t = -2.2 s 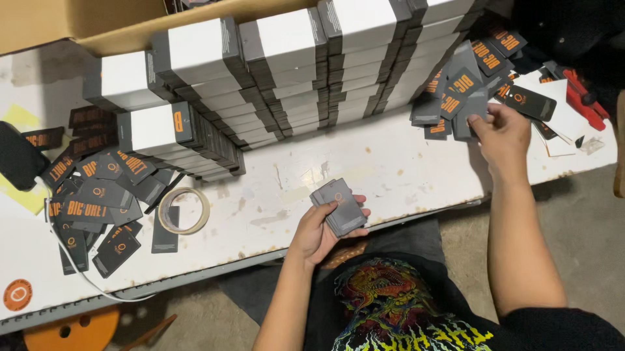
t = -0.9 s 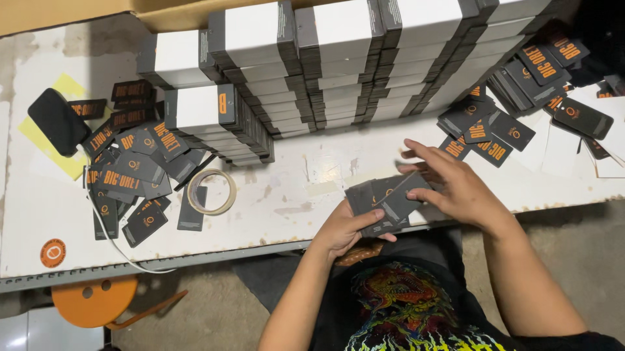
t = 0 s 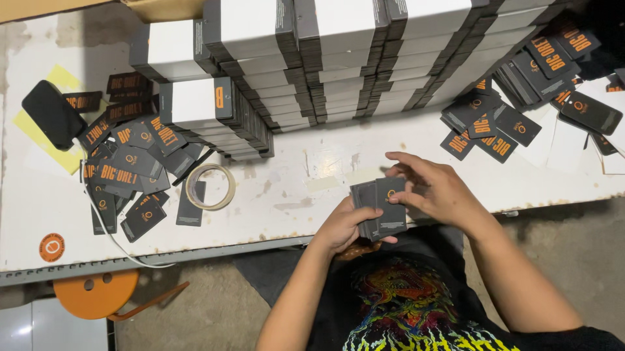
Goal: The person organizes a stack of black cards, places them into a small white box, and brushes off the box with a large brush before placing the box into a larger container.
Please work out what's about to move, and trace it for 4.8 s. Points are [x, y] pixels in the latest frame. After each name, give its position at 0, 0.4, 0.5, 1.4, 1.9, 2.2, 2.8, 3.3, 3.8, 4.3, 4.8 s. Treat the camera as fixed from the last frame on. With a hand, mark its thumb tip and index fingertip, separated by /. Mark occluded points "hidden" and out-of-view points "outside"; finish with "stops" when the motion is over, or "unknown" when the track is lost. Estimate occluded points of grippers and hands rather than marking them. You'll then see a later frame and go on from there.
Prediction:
stack of black cards: [378, 208] [377, 208] [378, 212] [393, 215] [391, 227] [390, 232] [385, 214] [366, 192] [367, 198] [367, 196] [373, 190]
small bunch of black cards: hidden hidden hidden hidden hidden hidden [483, 122] [489, 120] [486, 124] [466, 168] [422, 179]
left hand: [384, 210]/[393, 194] [379, 202]/[395, 195] [373, 200]/[387, 191] [414, 248]/[406, 219] [404, 213]/[404, 207] [401, 221]/[411, 209] [397, 220]/[403, 203] [368, 196]/[378, 179] [370, 203]/[378, 185] [371, 201]/[379, 184] [378, 193]/[379, 181]
right hand: [393, 200]/[390, 155] [382, 249]/[372, 175] [366, 241]/[365, 178] [380, 256]/[414, 168] [378, 257]/[401, 175] [390, 255]/[415, 172] [394, 247]/[395, 172] [497, 132]/[512, 116] [476, 120]/[489, 117] [485, 180]/[482, 150] [425, 181]/[437, 166]

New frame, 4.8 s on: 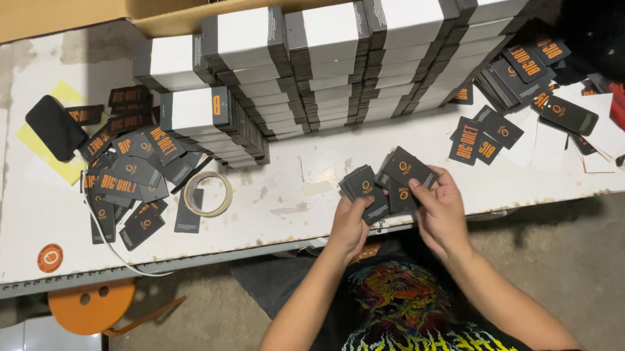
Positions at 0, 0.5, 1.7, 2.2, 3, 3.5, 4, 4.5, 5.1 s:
small bunch of black cards: [406, 177] [438, 162] [396, 195] [411, 184] [431, 177] [429, 167] [435, 196] [392, 191] [403, 180]
left hand: [369, 196]/[370, 184] [379, 192]/[372, 181] [362, 188]/[370, 181] [390, 195]/[382, 183] [380, 197]/[377, 188] [365, 197]/[378, 184] [361, 189]/[369, 186] [363, 184]/[380, 187] [389, 197]/[377, 183]
right hand: [411, 181]/[422, 167] [437, 173]/[452, 158] [399, 203]/[404, 187] [419, 188]/[423, 172] [440, 175]/[446, 163] [441, 170]/[450, 162] [443, 203]/[450, 184] [390, 199]/[393, 181] [404, 182]/[407, 170]

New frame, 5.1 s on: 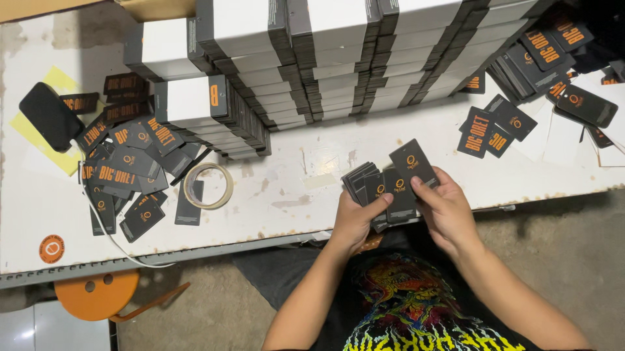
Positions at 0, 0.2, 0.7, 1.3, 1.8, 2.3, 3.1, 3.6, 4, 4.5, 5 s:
stack of black cards: [368, 191] [360, 190] [358, 191] [358, 199] [368, 196] [389, 217] [399, 222] [397, 218] [384, 213] [369, 215] [368, 211]
small bunch of black cards: [410, 177] [403, 183] [402, 183] [440, 172] [379, 197] hidden hidden hidden hidden hidden hidden
left hand: [395, 193]/[382, 178] [393, 193]/[379, 177] [379, 188]/[370, 173] [343, 206]/[372, 173] [377, 189]/[371, 177] [407, 227]/[406, 208] [421, 220]/[414, 208] [410, 226]/[404, 208] [392, 220]/[395, 210] [389, 225]/[385, 210] [375, 221]/[375, 209]
right hand: [411, 177]/[413, 165] [403, 193]/[411, 174] [398, 193]/[404, 174] [445, 176]/[446, 163] [377, 208]/[390, 174] [382, 254]/[406, 165] [383, 251]/[431, 170] [387, 240]/[415, 179] [391, 224]/[385, 179] [388, 235]/[391, 168] [440, 188]/[439, 159]

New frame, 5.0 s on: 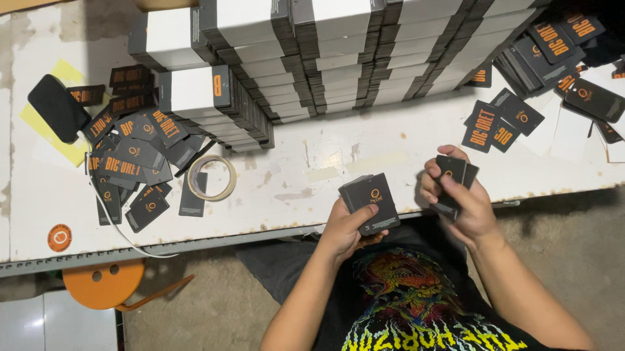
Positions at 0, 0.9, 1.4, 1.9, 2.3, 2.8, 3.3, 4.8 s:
left hand: [377, 213]/[377, 201] [384, 203]/[383, 193] [391, 209]/[394, 194] [399, 207]/[398, 198] [377, 204]/[371, 192] [378, 204]/[375, 192] [381, 203]/[381, 194] [368, 197]/[369, 189]
right hand: [443, 180]/[442, 151] [413, 188]/[416, 147] [396, 222]/[408, 153] [389, 230]/[403, 155] [448, 174]/[466, 135] [425, 187]/[440, 140] [397, 215]/[408, 153] [433, 185]/[437, 142]

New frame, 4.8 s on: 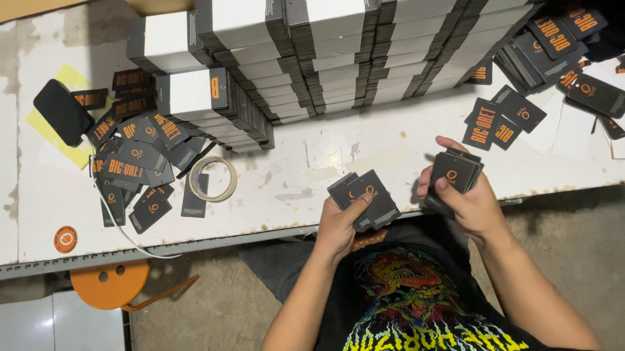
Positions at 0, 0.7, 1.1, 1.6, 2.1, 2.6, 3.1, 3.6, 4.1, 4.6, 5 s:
stack of black cards: [363, 200] [371, 189] [374, 192] [281, 188] [293, 200] [354, 199] [369, 207] [368, 207] [371, 206] [362, 203] [373, 205]
black card with orange logo: hidden [409, 202] [406, 202] [308, 190] [238, 186] stops
left hand: [368, 195]/[369, 187] [415, 210]/[388, 190] [405, 211]/[393, 191] [319, 183]/[303, 181] [295, 189]/[306, 183] [367, 196]/[375, 187] [391, 207]/[389, 198] [390, 210]/[386, 201] [371, 209]/[371, 207] [366, 199]/[372, 195] [371, 188]/[397, 200]
right hand: [432, 182]/[437, 139] [447, 203]/[396, 172] [410, 194]/[401, 175] [433, 185]/[442, 161] [417, 203]/[418, 164] [415, 188]/[441, 139] [392, 220]/[408, 182] [410, 246]/[406, 154] [427, 215]/[435, 144] [429, 182]/[439, 143] [394, 211]/[404, 155]

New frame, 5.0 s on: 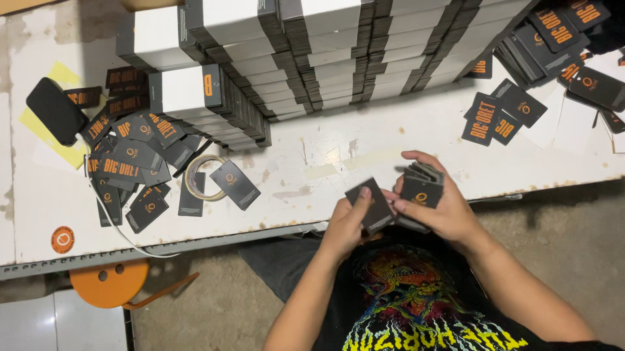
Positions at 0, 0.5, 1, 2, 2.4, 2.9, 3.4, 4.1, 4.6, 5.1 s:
stack of black cards: [370, 205] [408, 196] [378, 168] [395, 179] [389, 181] [388, 181] [388, 183] [391, 180] [394, 181] [397, 177]
black card with orange lettering: [481, 119] [481, 119] [481, 119] [483, 119] [457, 132] [444, 145] [393, 172] hidden hidden hidden
left hand: [368, 188]/[395, 199] [410, 203]/[402, 180] [369, 164]/[366, 143] [390, 186]/[390, 171] [388, 191]/[378, 160] [388, 189]/[379, 174] [388, 195]/[341, 143] [395, 193]/[378, 169] [373, 170]/[384, 161] [370, 165]/[382, 157]
right hand: [392, 211]/[402, 154] [394, 235]/[409, 151] [379, 187]/[372, 162] [456, 138]/[479, 132] [483, 136]/[469, 123] [441, 150]/[465, 110] [389, 169]/[389, 165] [395, 200]/[396, 176] [394, 187]/[398, 163] [411, 192]/[435, 129]

